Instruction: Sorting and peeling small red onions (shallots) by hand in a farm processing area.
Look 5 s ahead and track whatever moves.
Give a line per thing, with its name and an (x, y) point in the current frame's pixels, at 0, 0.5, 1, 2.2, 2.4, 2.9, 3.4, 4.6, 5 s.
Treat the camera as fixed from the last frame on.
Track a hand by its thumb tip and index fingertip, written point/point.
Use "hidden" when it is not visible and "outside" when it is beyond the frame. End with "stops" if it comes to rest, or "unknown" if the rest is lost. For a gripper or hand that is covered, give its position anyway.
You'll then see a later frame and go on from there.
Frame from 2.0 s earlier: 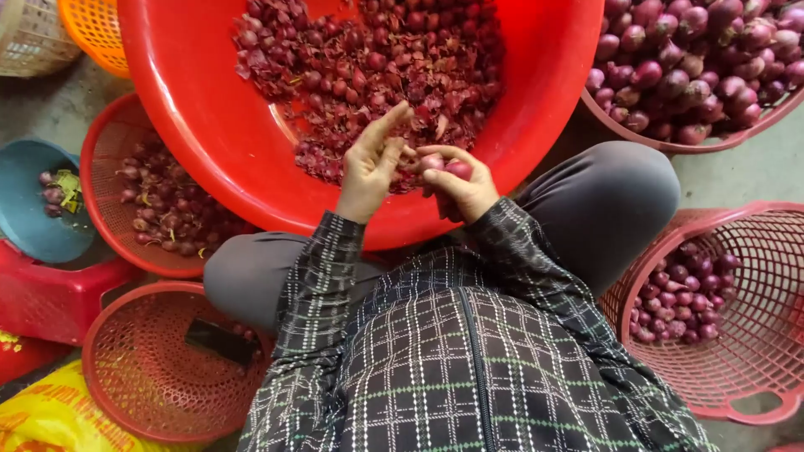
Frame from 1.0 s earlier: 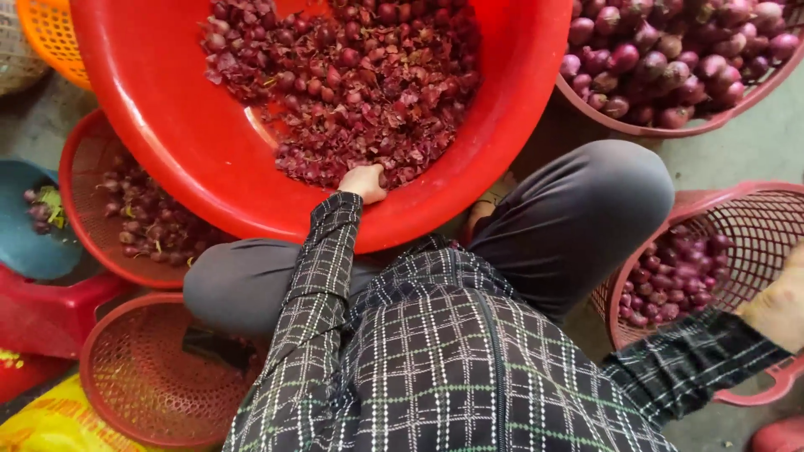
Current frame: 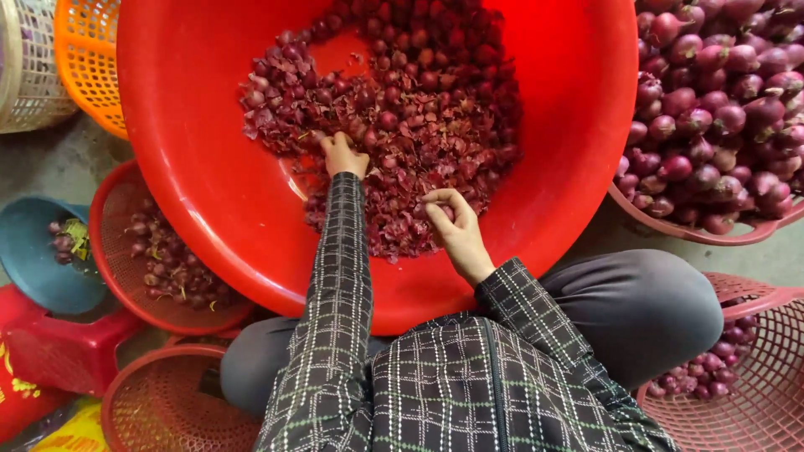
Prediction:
small red shallot: hidden (378, 172) (402, 231) (362, 238) (369, 233) (364, 244) (367, 248) (368, 246) (366, 252)
left hand: (358, 157)/(349, 145) (370, 171)/(378, 154) (389, 220)/(399, 208) (363, 249)/(354, 211) (376, 245)/(366, 216) (370, 253)/(364, 233) (378, 258)/(370, 236) (385, 252)/(374, 224) (377, 260)/(369, 237)
right hand: (430, 211)/(425, 201) (425, 206)/(417, 215) (402, 231)/(395, 223) (370, 253)/(368, 227) (383, 239)/(381, 237) (376, 245)/(374, 238) (381, 253)/(376, 248) (393, 240)/(387, 240) (402, 222)/(402, 214)

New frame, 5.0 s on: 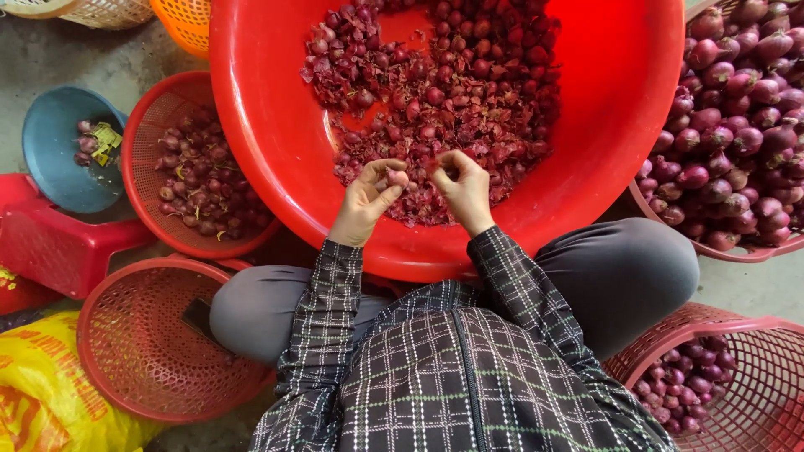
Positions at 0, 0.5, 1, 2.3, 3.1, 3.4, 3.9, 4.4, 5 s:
small red shallot: (397, 178) (403, 181) (383, 164) hidden hidden hidden hidden hidden hidden
handful of red shallots: hidden hidden hidden hidden (414, 103) (420, 170) (440, 186) (445, 199) (803, 404)
left hand: (406, 188)/(403, 164) (400, 187)/(405, 161) (380, 171)/(384, 149) (367, 113)/(363, 101) (426, 115)/(423, 95) (419, 157)/(427, 130) (433, 196)/(441, 164) (452, 207)/(455, 188) (484, 200)/(505, 179)
right hand: (430, 170)/(432, 164) (401, 191)/(414, 177) (392, 227)/(402, 218) (445, 162)/(441, 153) (447, 151)/(450, 136) (447, 155)/(443, 144) (444, 197)/(450, 181) (452, 194)/(449, 191) outside

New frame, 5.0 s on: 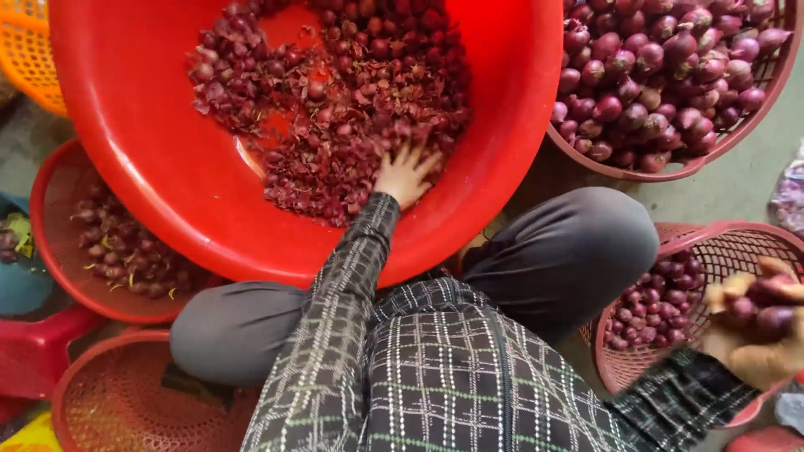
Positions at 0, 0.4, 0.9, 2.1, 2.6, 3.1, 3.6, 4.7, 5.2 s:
left hand: (427, 181)/(442, 154) (324, 178)/(321, 139) (398, 160)/(403, 156) (408, 166)/(403, 152) (346, 140)/(361, 134) (367, 172)/(362, 156) (344, 156)/(354, 135) (341, 151)/(346, 133) (347, 163)/(351, 152)
right hand: (778, 310)/(766, 299) (665, 273)/(669, 284) (505, 64)/(506, 35) (430, 135)/(428, 111) (372, 174)/(363, 141) (369, 129)/(353, 133) (387, 127)/(367, 125) (371, 139)/(368, 126) (370, 135)/(360, 145)

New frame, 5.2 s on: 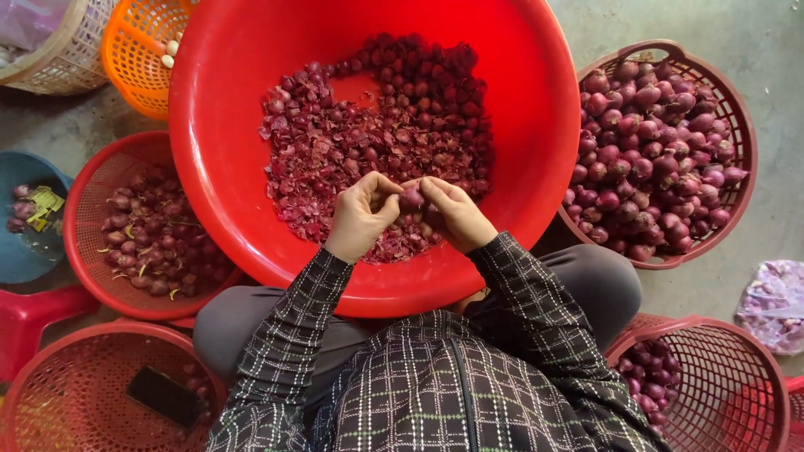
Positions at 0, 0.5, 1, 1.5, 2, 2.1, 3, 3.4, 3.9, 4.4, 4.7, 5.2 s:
handful of red shallots: (412, 198) (415, 196) (750, 302) (751, 385) hidden hidden hidden hidden hidden hidden hidden hidden
small red shallot: hidden hidden hidden hidden hidden hidden (390, 163) (403, 171) (406, 174) (398, 174) (396, 172) (387, 173)
left hand: (397, 198)/(402, 190) (398, 196)/(402, 194) (398, 182)/(408, 177) (443, 208)/(449, 186) (425, 210)/(425, 202) (414, 188)/(414, 183) (387, 171)/(386, 132) (386, 170)/(392, 143) (412, 188)/(399, 149) (397, 174)/(399, 155) (393, 174)/(396, 152) (388, 172)/(387, 152)
right hand: (420, 179)/(407, 188) (418, 183)/(414, 193) (753, 296)/(734, 286) (735, 368)/(772, 371) (460, 162)/(455, 132) (420, 177)/(418, 151) (403, 175)/(400, 168) (412, 157)/(399, 161) (416, 159)/(404, 158) (396, 186)/(406, 161) (399, 185)/(408, 167) (392, 213)/(396, 207)

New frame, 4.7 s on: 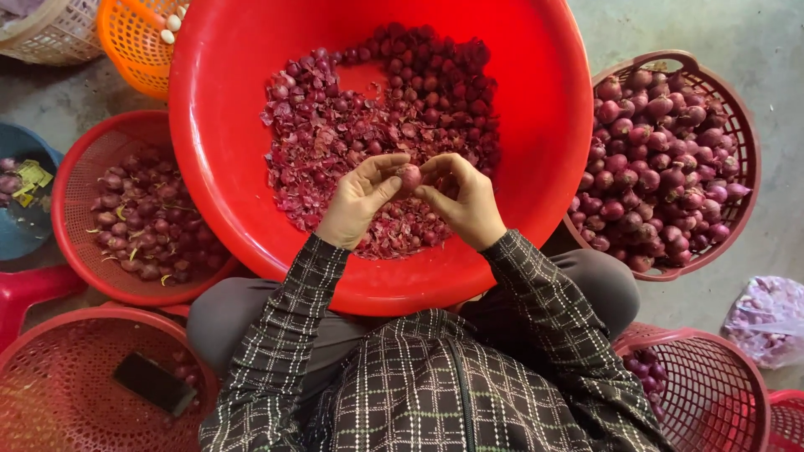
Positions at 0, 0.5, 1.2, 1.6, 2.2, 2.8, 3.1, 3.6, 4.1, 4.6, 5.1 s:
left hand: (406, 179)/(410, 156) (400, 176)/(399, 155) (406, 178)/(413, 163) (404, 175)/(408, 163) (406, 178)/(412, 159) (384, 149)/(387, 129) (388, 203)/(387, 199) (412, 192)/(399, 191) (420, 192)/(419, 186) (392, 159)/(420, 174) (409, 182)/(407, 163)
right hand: (410, 190)/(421, 172) (401, 217)/(405, 212) (408, 200)/(417, 174) (405, 198)/(418, 177) (410, 191)/(423, 195) (417, 186)/(414, 176) (432, 165)/(415, 164) (480, 130)/(459, 125) (455, 159)/(461, 108) (444, 158)/(425, 164) (428, 167)/(415, 161)

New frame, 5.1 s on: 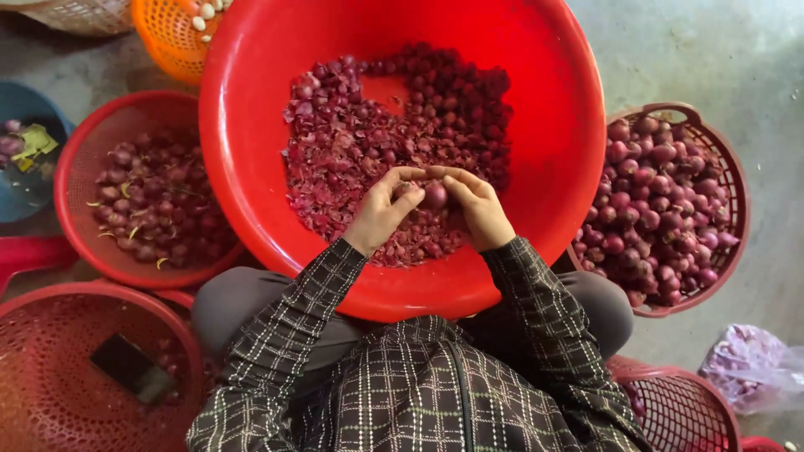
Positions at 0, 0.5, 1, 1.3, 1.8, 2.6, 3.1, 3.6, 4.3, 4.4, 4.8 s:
handful of red shallots: (430, 195) (422, 194) (438, 186) (449, 179) (441, 191) (436, 245) (474, 268) (458, 251) (471, 271) (495, 285) outside
left hand: (427, 190)/(426, 172) (419, 182)/(415, 175) (414, 194)/(421, 188) (410, 185)/(421, 180) (418, 182)/(429, 163) (419, 193)/(427, 152) (459, 245)/(467, 232) (436, 242)/(438, 240) (431, 239)/(439, 246) (430, 226)/(438, 233) (382, 257)/(403, 241)
right hand: (445, 179)/(433, 171) (412, 210)/(424, 175) (431, 192)/(434, 171) (440, 180)/(438, 162) (421, 204)/(439, 175) (451, 225)/(423, 219) (476, 255)/(474, 227) (454, 247)/(461, 223) (470, 261)/(472, 243) (491, 266)/(494, 250) (696, 428)/(712, 450)

